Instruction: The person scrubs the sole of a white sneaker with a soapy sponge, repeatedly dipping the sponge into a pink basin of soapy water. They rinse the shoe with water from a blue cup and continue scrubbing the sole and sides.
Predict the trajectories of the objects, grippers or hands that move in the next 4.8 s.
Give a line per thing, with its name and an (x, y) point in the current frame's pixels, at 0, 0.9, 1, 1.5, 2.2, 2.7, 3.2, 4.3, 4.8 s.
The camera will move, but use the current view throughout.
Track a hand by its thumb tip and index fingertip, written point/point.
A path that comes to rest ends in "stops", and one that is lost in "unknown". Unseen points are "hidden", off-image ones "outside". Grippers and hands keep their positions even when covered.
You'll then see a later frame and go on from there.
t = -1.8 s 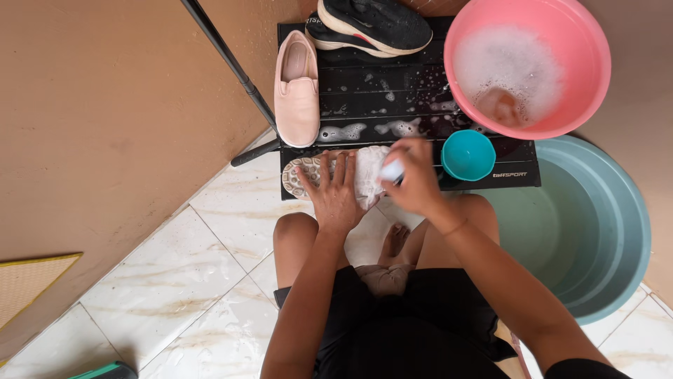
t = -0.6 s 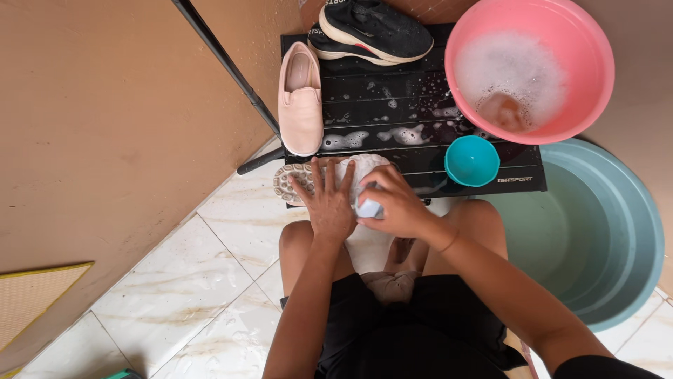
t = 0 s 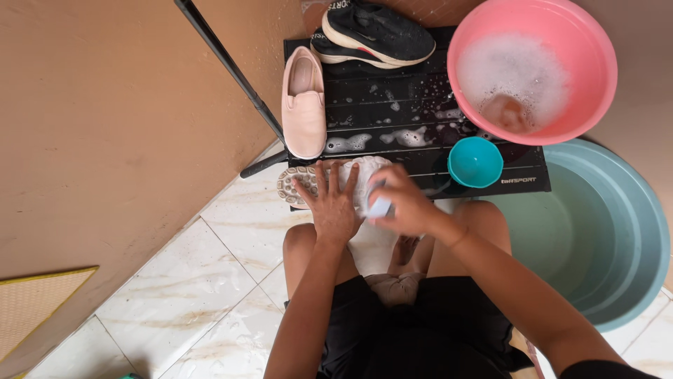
pale blue scrub brush: (380, 207) (394, 194) (397, 186) (402, 177) (380, 207) (377, 202) (375, 180) (384, 176) (404, 168)
left hand: (363, 204)/(357, 167) (369, 203)/(357, 166) (371, 202)/(357, 166) (370, 202)/(356, 165) (362, 205)/(355, 167) (358, 208)/(355, 167) (344, 204)/(355, 166) (364, 209)/(356, 165) (369, 206)/(357, 165)
right hand: (367, 221)/(372, 206) (383, 202)/(391, 187) (383, 195)/(393, 180) (388, 186)/(402, 173) (368, 220)/(373, 203) (368, 214)/(370, 194) (366, 192)/(373, 170) (374, 187)/(382, 169) (390, 177)/(406, 164)

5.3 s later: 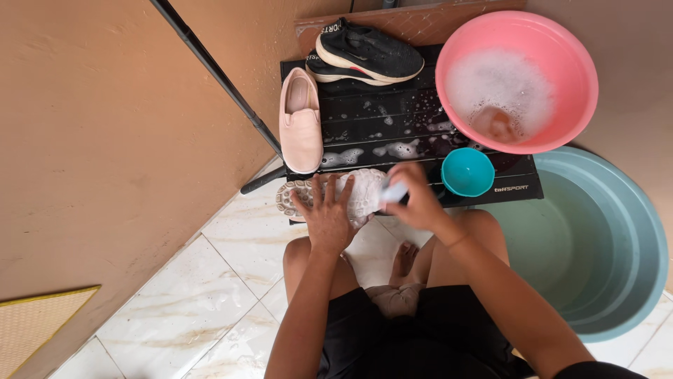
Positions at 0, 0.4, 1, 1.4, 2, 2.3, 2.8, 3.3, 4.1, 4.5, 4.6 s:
slip-on sneaker with soapy white sole: (332, 197) (333, 197) (333, 195) (348, 201) (366, 177) (366, 184) (374, 184) (379, 196) stops
pale blue scrub brush: (394, 193) (385, 199) (391, 177) (408, 205) (401, 201) (397, 210) (387, 205) (382, 202) (374, 210) (388, 186) (377, 199)
left hand: (365, 217)/(352, 179) (364, 217)/(352, 178) (365, 217)/(353, 178) (370, 231)/(376, 193) (368, 232)/(371, 180) (384, 225)/(373, 170) (373, 212)/(380, 172) (389, 226)/(375, 171) (389, 230)/(374, 171) (392, 228)/(368, 165) (389, 224)/(366, 164)
right hand: (379, 204)/(391, 188) (370, 209)/(381, 193) (376, 187)/(391, 171) (393, 214)/(402, 197) (383, 214)/(398, 190) (385, 222)/(390, 199) (376, 218)/(381, 197) (374, 211)/(378, 191) (363, 221)/(367, 204) (378, 197)/(386, 183) (370, 206)/(375, 192)

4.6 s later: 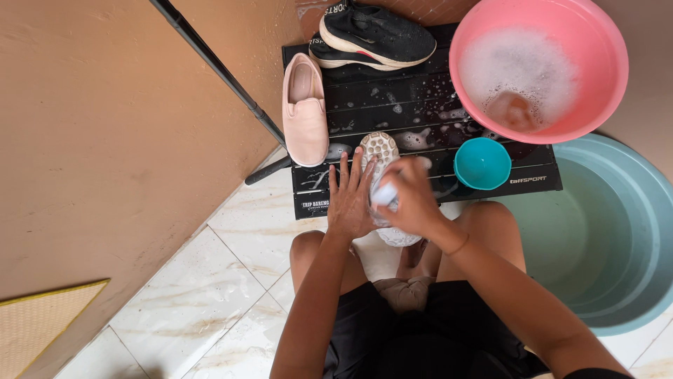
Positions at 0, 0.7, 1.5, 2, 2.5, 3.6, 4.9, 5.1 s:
pale blue scrub brush: (385, 195) (396, 171) (392, 186) (391, 175) (393, 171) (377, 211) (381, 210) (385, 185)
right hand: (377, 201)/(382, 187) (387, 179)/(399, 164) (382, 194)/(389, 180) (382, 183)/(392, 167) (387, 179)/(394, 164) (378, 223)/(369, 210) (378, 221)/(377, 209) (381, 194)/(383, 178)

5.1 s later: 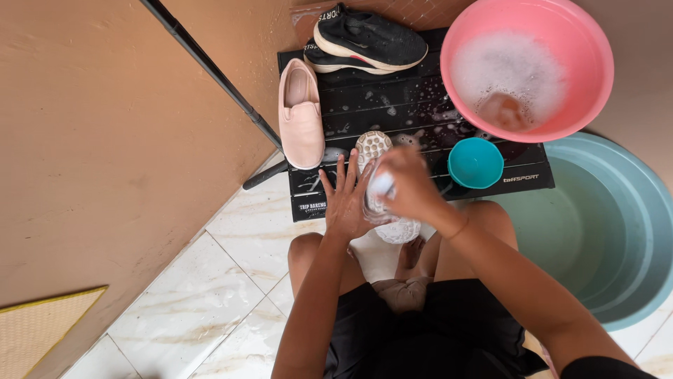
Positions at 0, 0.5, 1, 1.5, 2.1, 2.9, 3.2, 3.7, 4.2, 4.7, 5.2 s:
pale blue scrub brush: (382, 185) (392, 171) (393, 169) (393, 172) (395, 161) (396, 150) (396, 151) (396, 152) (396, 153) (395, 154) (373, 199)
left hand: (394, 218)/(372, 160) (395, 218)/(373, 160) (394, 218)/(373, 160) (394, 219)/(371, 159) (396, 218)/(373, 160) (394, 215)/(367, 162) (392, 216)/(376, 174) (392, 216)/(369, 176) (391, 215)/(371, 188) (391, 215)/(370, 185) (385, 216)/(360, 159)
right hand: (378, 195)/(380, 179) (385, 179)/(391, 166) (385, 179)/(391, 164) (386, 178)/(390, 167) (389, 172)/(393, 157) (383, 159)/(394, 143) (382, 162)/(394, 145) (381, 163)/(394, 147) (380, 163)/(394, 147) (379, 165)/(392, 148) (373, 212)/(366, 198)

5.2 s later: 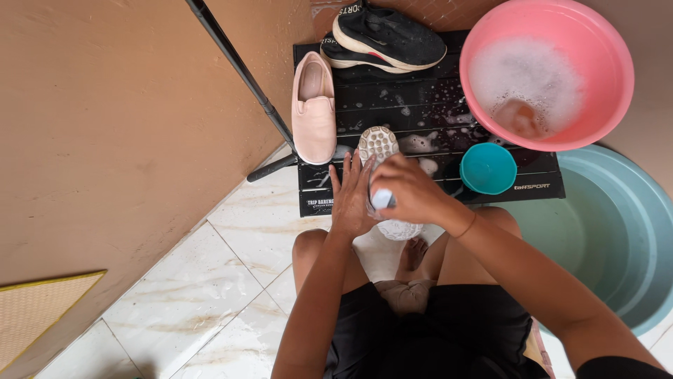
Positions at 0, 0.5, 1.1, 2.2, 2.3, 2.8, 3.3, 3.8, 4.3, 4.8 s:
pale blue scrub brush: (383, 198) (385, 189) (396, 157) (389, 181) (397, 169) (388, 188) (401, 149) (395, 193) (388, 198) (388, 201)
right hand: (381, 211)/(376, 196) (388, 202)/(379, 186) (388, 170)/(390, 152) (383, 194)/(380, 169) (393, 182)/(393, 159) (385, 203)/(382, 179) (388, 160)/(404, 140) (385, 210)/(391, 187) (384, 214)/(381, 195) (386, 217)/(382, 200)

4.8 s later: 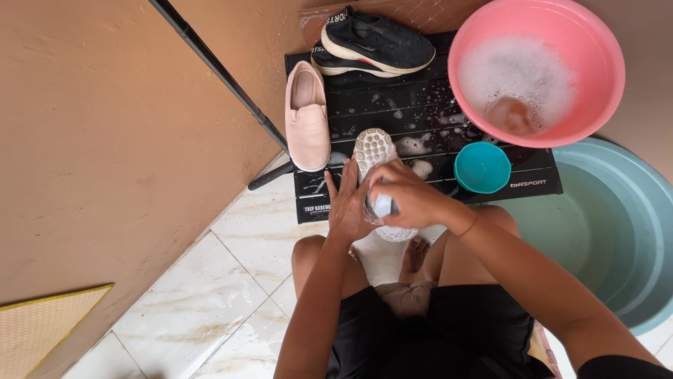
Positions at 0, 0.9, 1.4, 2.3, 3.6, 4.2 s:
slip-on sneaker with soapy white sole: (385, 185) (386, 182) (384, 180) (385, 177) (384, 172) (384, 171)
pale blue scrub brush: (383, 204) (397, 173) (398, 158) (393, 179) (384, 197) (395, 175)
right hand: (382, 220)/(377, 204) (391, 183)/(394, 167) (392, 171)/(397, 153) (386, 190)/(388, 174) (381, 213)/(375, 195) (390, 187)/(390, 169)

